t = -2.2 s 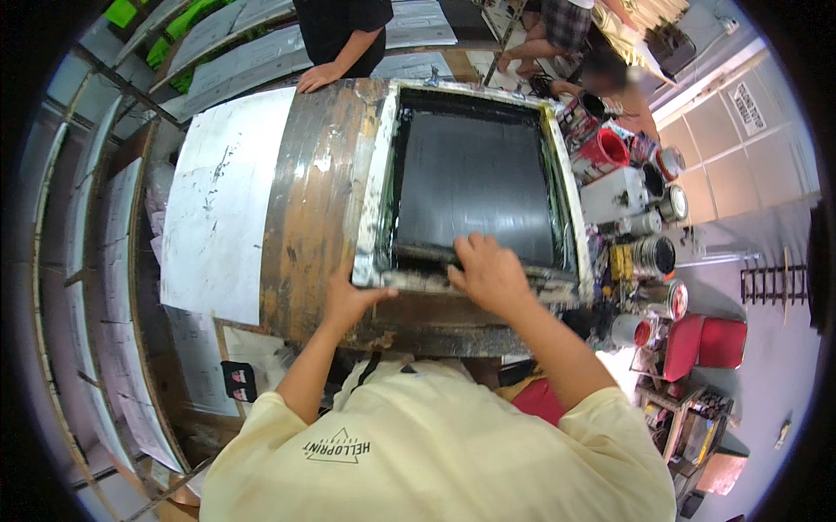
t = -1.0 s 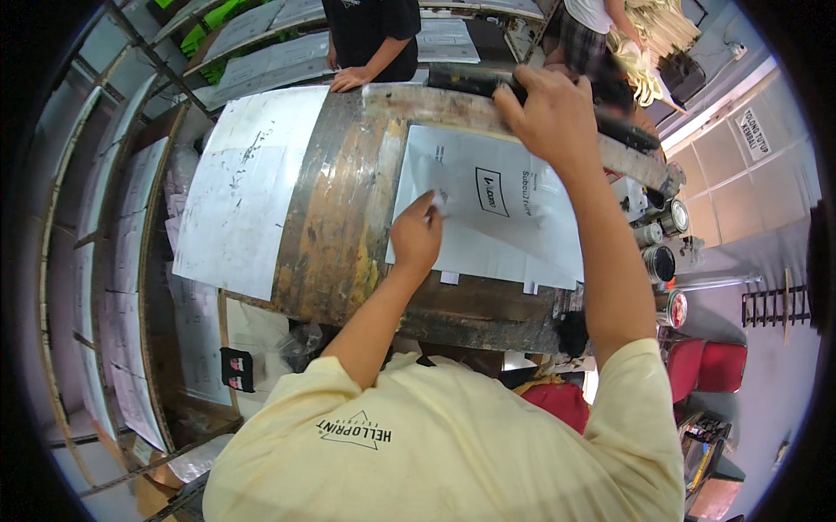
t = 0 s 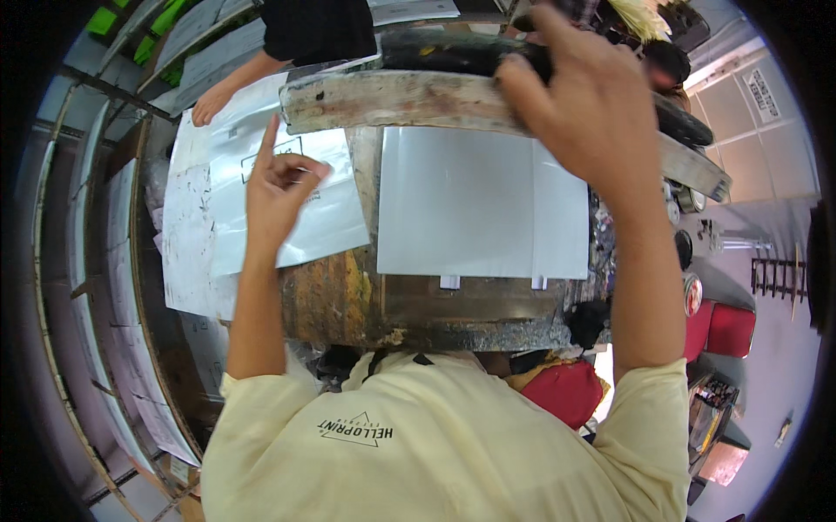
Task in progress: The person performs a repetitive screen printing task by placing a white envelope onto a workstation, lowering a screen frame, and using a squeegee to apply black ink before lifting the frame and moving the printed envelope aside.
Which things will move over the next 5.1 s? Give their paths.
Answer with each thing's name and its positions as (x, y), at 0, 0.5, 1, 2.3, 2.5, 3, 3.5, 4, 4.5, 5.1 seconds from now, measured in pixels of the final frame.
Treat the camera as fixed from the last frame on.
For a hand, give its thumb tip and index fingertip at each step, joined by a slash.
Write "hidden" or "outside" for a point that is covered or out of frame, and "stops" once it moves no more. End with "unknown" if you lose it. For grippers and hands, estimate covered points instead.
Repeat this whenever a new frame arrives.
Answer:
wooden screen printing frame: (496, 98) (475, 176) (472, 175) (505, 139) (489, 100) (510, 120) (524, 101) (470, 89) (487, 98) (473, 173)
ink-stained squeegee: (555, 70) (481, 269) (479, 144) (552, 149) (550, 73) (554, 103) (568, 90) (539, 49) (552, 64) (478, 273)
white plastic envelope: (483, 202) (483, 202) (483, 202) (483, 202) (483, 202) (483, 202) (487, 205) (377, 214) (277, 187) (277, 187)
left hand: (309, 168)/(267, 126) (397, 290)/(369, 252) (397, 311)/(366, 267) (423, 265)/(368, 217) (441, 300)/(395, 256) (444, 294)/(395, 249) (427, 218)/(417, 205) (252, 233)/(245, 211) (287, 161)/(254, 127) (398, 294)/(366, 248)
right hand: (515, 70)/(534, 22) (456, 284)/(461, 263) (458, 157)/(459, 137) (489, 142)/(522, 122) (500, 79)/(533, 57) (486, 99)/(516, 68) (494, 83)/(523, 56) (511, 55)/(537, 38) (518, 72)/(536, 20) (457, 288)/(459, 268)

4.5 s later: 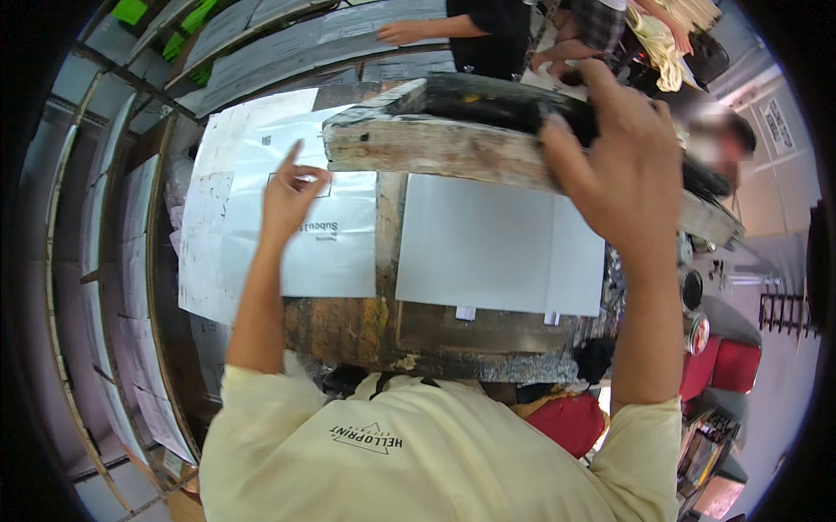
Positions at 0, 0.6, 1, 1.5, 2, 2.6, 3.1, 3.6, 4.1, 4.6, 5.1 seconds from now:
wooden screen printing frame: (516, 141) (492, 206) (492, 208) (492, 208) (500, 201) (514, 135) (540, 150) (505, 146) (528, 129) (552, 156) (494, 211)
ink-stained squeegee: (585, 120) (492, 305) (497, 177) (507, 157) (523, 271) (579, 129) (589, 155) (576, 131) (588, 100) (586, 145) (491, 305)
white plastic envelope: (499, 241) (499, 241) (499, 241) (499, 241) (499, 241) (499, 241) (514, 269) (397, 257) (317, 230) stops
left hand: (311, 183)/(279, 146) (412, 321)/(383, 275) (409, 338)/(383, 290) (413, 337)/(382, 286) (409, 284)/(365, 237) (456, 331)/(413, 289) (434, 262)/(418, 243) (276, 247)/(263, 231) (322, 196)/(305, 171) (448, 256)/(386, 202) (417, 320)/(383, 278)
right hand: (553, 127)/(573, 72) (470, 319)/(473, 300) (476, 190)/(477, 172) (481, 164)/(488, 151) (490, 275)/(512, 253) (543, 129)/(568, 103) (530, 143)/(558, 127) (541, 131)/(570, 120) (548, 98)/(577, 80) (525, 137)/(559, 87) (468, 318)/(473, 298)

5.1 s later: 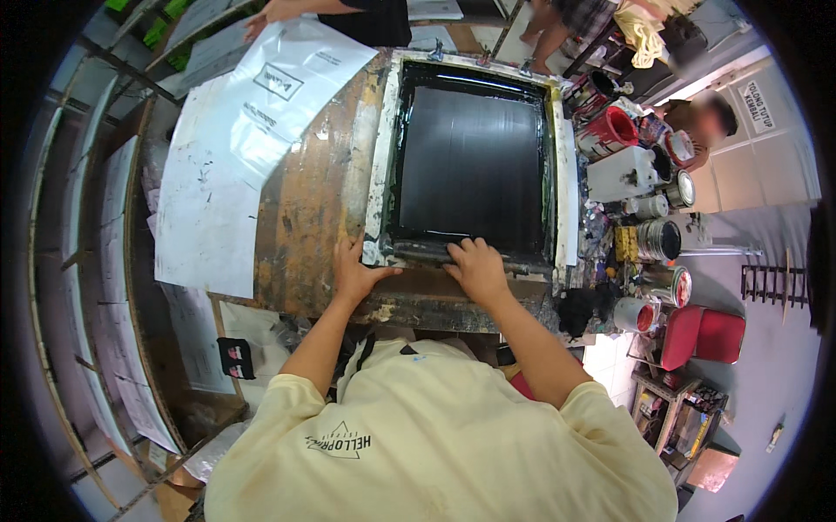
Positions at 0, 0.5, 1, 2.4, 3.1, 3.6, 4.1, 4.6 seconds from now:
wooden screen printing frame: (473, 166) (470, 165) (470, 165) (498, 92) (481, 74) (494, 75) (475, 163) (471, 164)
ink-stained squeegee: (470, 256) (476, 108) (478, 159) (539, 80) (529, 35) (539, 32) (474, 253) (477, 134)
white plastic envelope: hidden hidden hidden (470, 186) (393, 194) (277, 163) stops
left hand: (397, 271)/(364, 230) (396, 288)/(363, 237) (395, 281)/(365, 237) (434, 254)/(405, 221) (271, 199)/(272, 189) (291, 130)/(266, 102) (395, 267)/(365, 233) (394, 288)/(365, 242)
right hand: (448, 268)/(452, 249) (455, 112)/(460, 99) (455, 165)/(465, 150) (485, 69)/(512, 53) (496, 36)/(524, 31) (504, 35)/(523, 6) (448, 265)/(453, 246) (456, 143)/(458, 125)

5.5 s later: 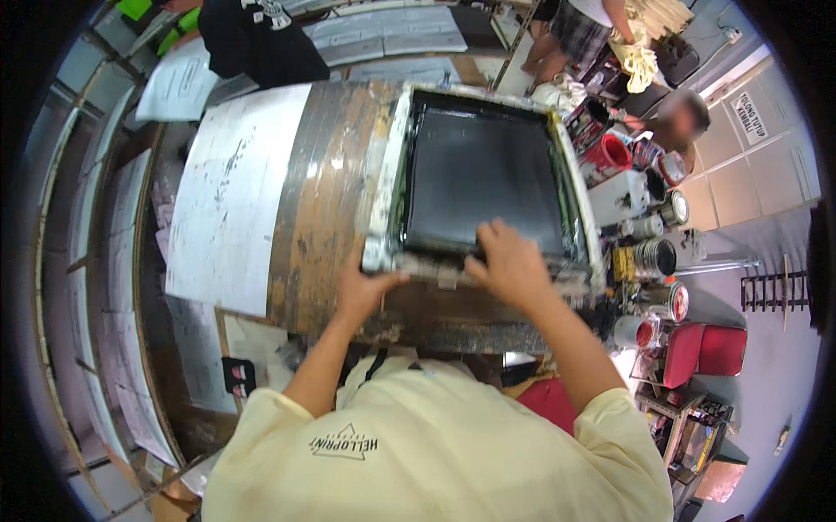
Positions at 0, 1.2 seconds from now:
wooden screen printing frame: (483, 183) (497, 125)
ink-stained squeegee: (489, 254) (537, 110)
left hand: (404, 274)/(375, 237) (413, 234)/(405, 217)
right hand: (469, 261)/(485, 238) (495, 104)/(521, 93)

